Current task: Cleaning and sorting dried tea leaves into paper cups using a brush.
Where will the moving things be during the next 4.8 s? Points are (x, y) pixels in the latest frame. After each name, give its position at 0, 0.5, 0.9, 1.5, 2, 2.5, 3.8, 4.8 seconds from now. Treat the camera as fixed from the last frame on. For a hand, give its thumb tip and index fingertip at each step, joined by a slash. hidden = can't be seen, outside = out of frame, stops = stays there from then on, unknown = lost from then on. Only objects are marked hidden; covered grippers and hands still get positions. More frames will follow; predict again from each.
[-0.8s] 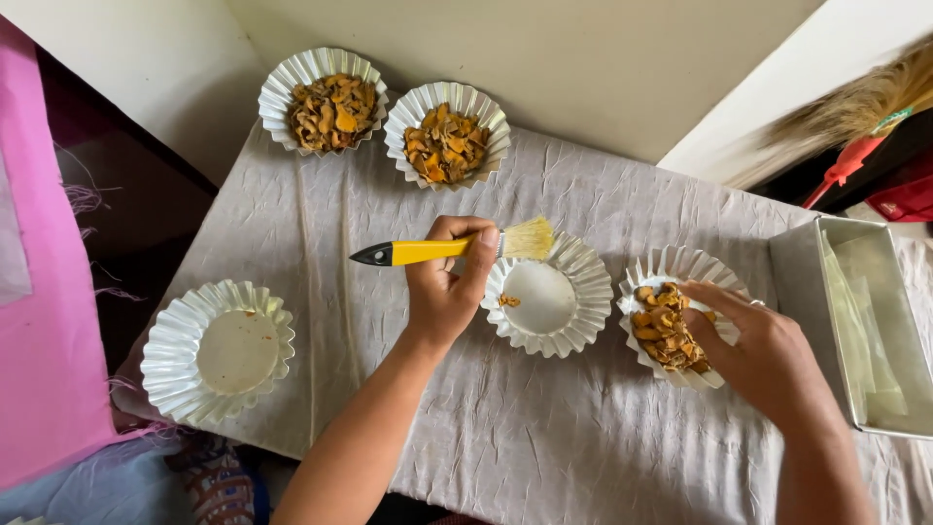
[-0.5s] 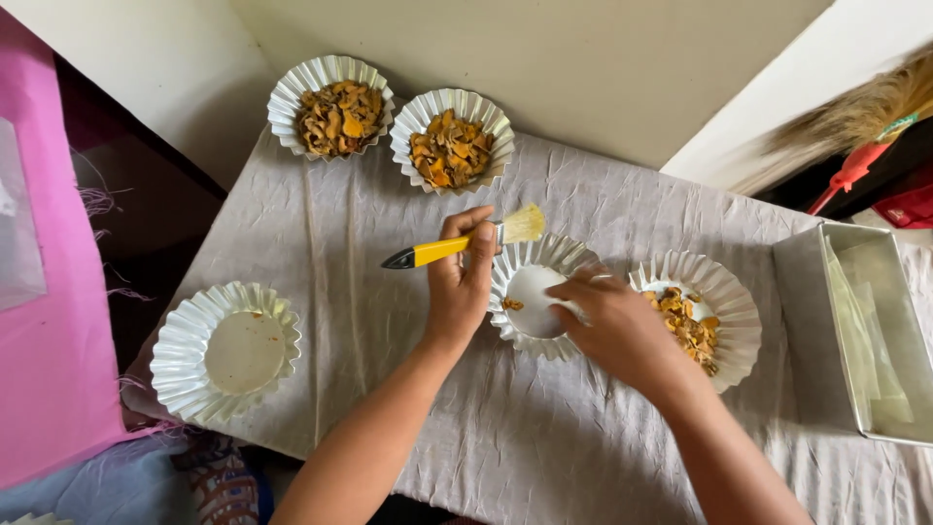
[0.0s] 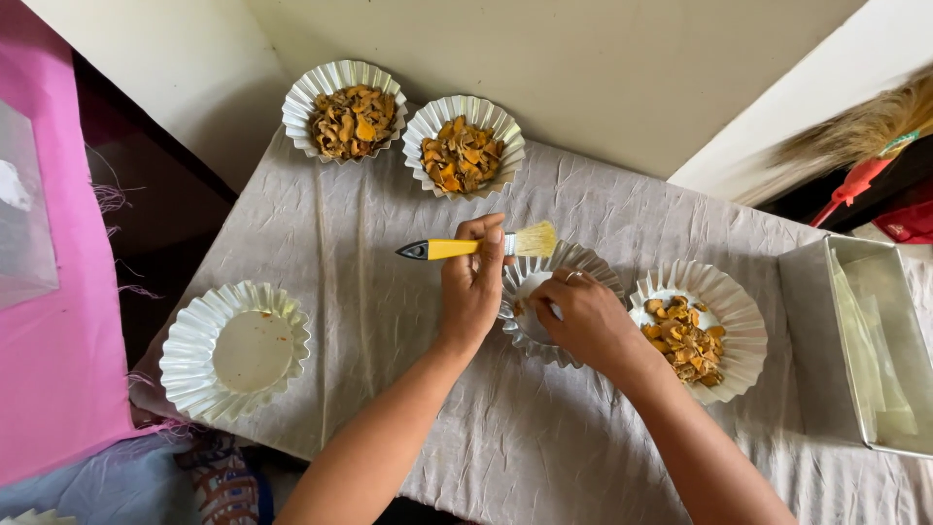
yellow-handled brush: (475, 246) (474, 245) (469, 245) (506, 278) (487, 262) (471, 255) (505, 272) (715, 332)
empty fluted metal cup: (560, 303) (560, 303) (560, 303) (560, 303) (560, 303) (560, 303) (560, 306) (728, 373)
fluted metal cup of dried pieces: (698, 331) (698, 331) (698, 331) (698, 331) (698, 331) (698, 331) (691, 346) (606, 286)
small dried orange piece: (518, 308) (541, 301) (562, 294) (597, 284) hidden hidden hidden hidden
left hand: (495, 234)/(501, 220) (494, 232)/(500, 222) (488, 231)/(495, 225) (536, 275)/(539, 269) (517, 254)/(521, 255) (503, 242)/(510, 241) (503, 284)/(500, 270) (667, 326)/(700, 295)
right hand: (533, 304)/(539, 305) (517, 318)/(520, 305) (519, 300)/(530, 299) (600, 290)/(598, 288) (694, 337)/(687, 331) (541, 308)/(542, 311) (695, 418)/(679, 408) (805, 482)/(825, 474)

